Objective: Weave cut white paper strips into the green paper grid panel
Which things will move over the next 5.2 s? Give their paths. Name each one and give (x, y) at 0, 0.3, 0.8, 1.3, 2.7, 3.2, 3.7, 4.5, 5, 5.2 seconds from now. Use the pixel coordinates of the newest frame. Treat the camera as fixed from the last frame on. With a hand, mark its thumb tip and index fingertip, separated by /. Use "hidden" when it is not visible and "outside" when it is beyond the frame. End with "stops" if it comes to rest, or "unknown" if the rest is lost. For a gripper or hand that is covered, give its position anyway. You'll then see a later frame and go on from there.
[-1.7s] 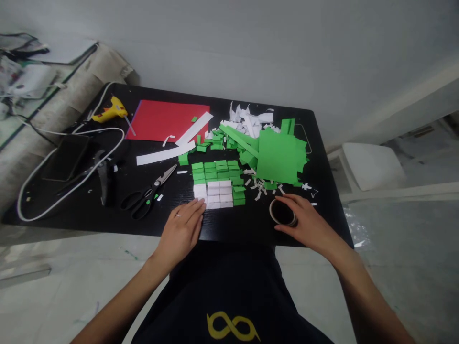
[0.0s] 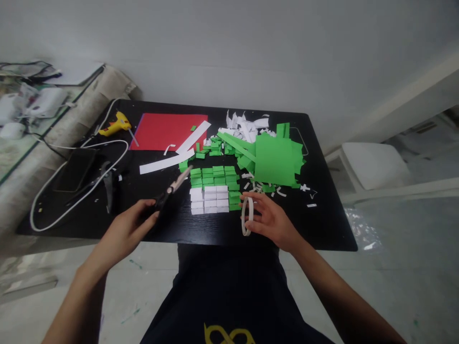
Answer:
black-handled scissors: (164, 197) (190, 212) (193, 209) (197, 217) (153, 199) stops
roll of double-sided tape: (247, 216) (246, 219) (246, 218) (245, 220) (270, 212) (277, 207) stops
small piece of white tape: hidden hidden hidden hidden hidden (246, 195) (221, 213) (234, 187) (235, 187) hidden
left hand: (159, 213)/(157, 206) (189, 226)/(175, 223) (189, 221)/(179, 228) (183, 229)/(180, 228) (150, 213)/(144, 217) (150, 207)/(144, 207) (217, 215)/(216, 223) (215, 196)/(217, 196) (225, 190)/(226, 191) (223, 186)/(223, 188)
right hand: (246, 224)/(244, 196) (245, 224)/(241, 198) (245, 225)/(240, 199) (244, 225)/(237, 196) (264, 220)/(253, 202) (246, 234)/(243, 195) (220, 263)/(217, 206) (238, 190)/(233, 189) stops

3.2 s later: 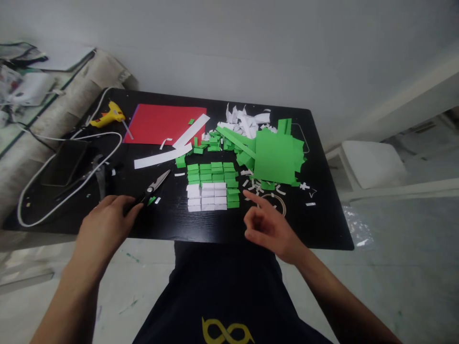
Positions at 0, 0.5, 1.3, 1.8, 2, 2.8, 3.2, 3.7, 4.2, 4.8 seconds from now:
small piece of white tape: (245, 193) (219, 212) (233, 184) (234, 184) hidden hidden hidden hidden hidden hidden
left hand: (145, 203)/(140, 203) (215, 214)/(214, 221) (213, 193)/(215, 193) (223, 187)/(224, 188) (221, 183)/(221, 185) (222, 189)/(218, 184) (222, 189)/(218, 187) (221, 191)/(218, 187) (221, 192)/(219, 189) (231, 189)/(230, 189)
right hand: (244, 233)/(242, 193) (217, 263)/(214, 204) (237, 187)/(232, 186) (235, 186)/(232, 186) (235, 185)/(232, 185) (236, 181)/(234, 183) (236, 180)/(234, 181) (237, 187)/(233, 187) (236, 192)/(231, 194) (236, 188)/(233, 184)

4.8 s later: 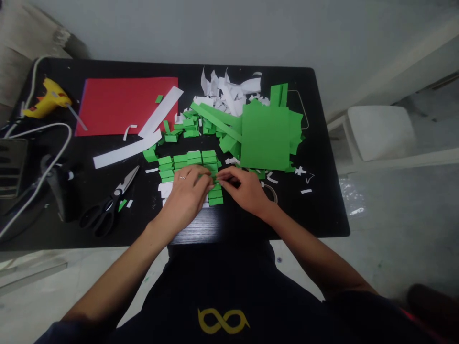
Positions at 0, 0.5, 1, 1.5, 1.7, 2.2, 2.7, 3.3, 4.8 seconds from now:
right hand: (219, 182)/(214, 178) (220, 182)/(215, 178) (216, 181)/(214, 181) (217, 180)/(215, 181) (217, 180)/(216, 182) (217, 180)/(215, 182) (220, 181)/(213, 183) stops

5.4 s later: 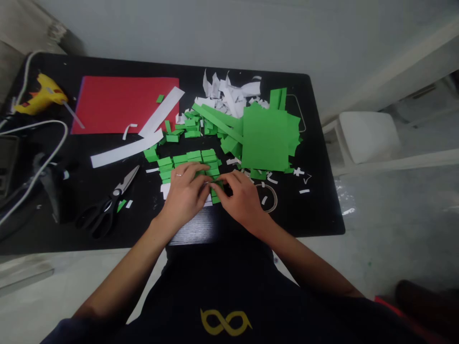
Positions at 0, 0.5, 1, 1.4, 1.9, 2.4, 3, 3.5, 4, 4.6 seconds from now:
black-handled scissors: (109, 202) (109, 202) (109, 202) (109, 202) (109, 202) (109, 202) (109, 200) (111, 201) (134, 201) (169, 200)
roll of double-sided tape: (265, 198) (265, 198) (265, 198) (265, 198) (265, 198) (265, 198) (261, 200) (269, 191) (272, 186) (249, 190)
left hand: (209, 182)/(211, 182) (208, 183)/(212, 183) (209, 183)/(213, 182) (207, 189)/(213, 190) (207, 188)/(213, 188) (178, 197)/(178, 190) (106, 203)/(100, 203) (105, 218)/(97, 217) unknown
right hand: (216, 183)/(218, 184) (245, 174)/(243, 177) (224, 181)/(216, 180) (225, 189)/(217, 190) (217, 200)/(210, 190) (209, 207)/(208, 191) (253, 209)/(249, 187) (261, 198)/(258, 173) (264, 192)/(269, 169) (242, 206)/(241, 168)

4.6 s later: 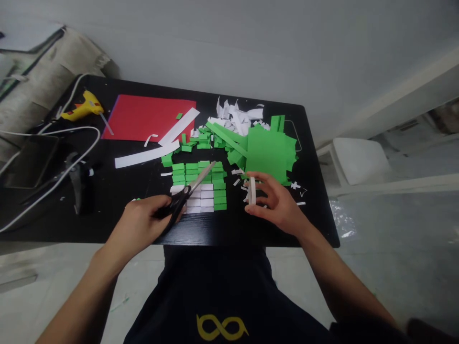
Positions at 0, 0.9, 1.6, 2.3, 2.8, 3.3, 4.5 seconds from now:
black-handled scissors: (182, 199) (190, 205) (187, 204) (197, 212) (133, 192) (125, 190) (127, 189)
roll of double-sided tape: (252, 193) (243, 207) (241, 208) (240, 212) (258, 203) stops
small piece of white tape: hidden hidden hidden hidden hidden (244, 176) (222, 181)
left hand: (182, 211)/(166, 219) (193, 221)/(173, 217) (181, 217)/(174, 218) (178, 220)/(176, 225) (130, 208)/(122, 214) (114, 204)/(105, 207) (210, 182)/(210, 182)
right hand: (246, 207)/(246, 175) (238, 214)/(234, 189) (237, 214)/(233, 190) (236, 217)/(229, 193) (254, 214)/(243, 198) (242, 208)/(243, 178) (229, 205)/(222, 179)

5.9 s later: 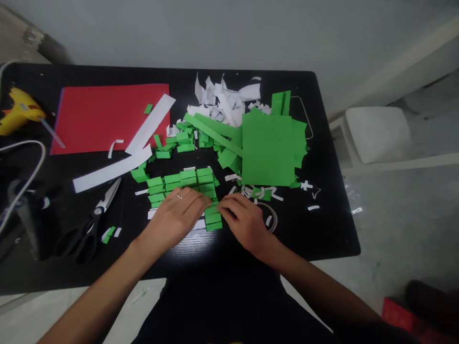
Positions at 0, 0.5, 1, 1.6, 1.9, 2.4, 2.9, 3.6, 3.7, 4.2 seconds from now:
left hand: (205, 204)/(210, 203) (202, 205)/(211, 203) (199, 208)/(213, 208) (205, 212)/(210, 211) (205, 212)/(209, 210) (206, 223)/(206, 224) (205, 217)/(204, 221) stops
right hand: (221, 206)/(214, 209) (219, 205)/(216, 206) (217, 207)/(212, 209) (216, 209)/(211, 212) (215, 209)/(209, 209) (215, 211)/(206, 213) (212, 216)/(206, 218) (206, 216)/(208, 226) (207, 215)/(208, 225) (210, 214)/(210, 220)

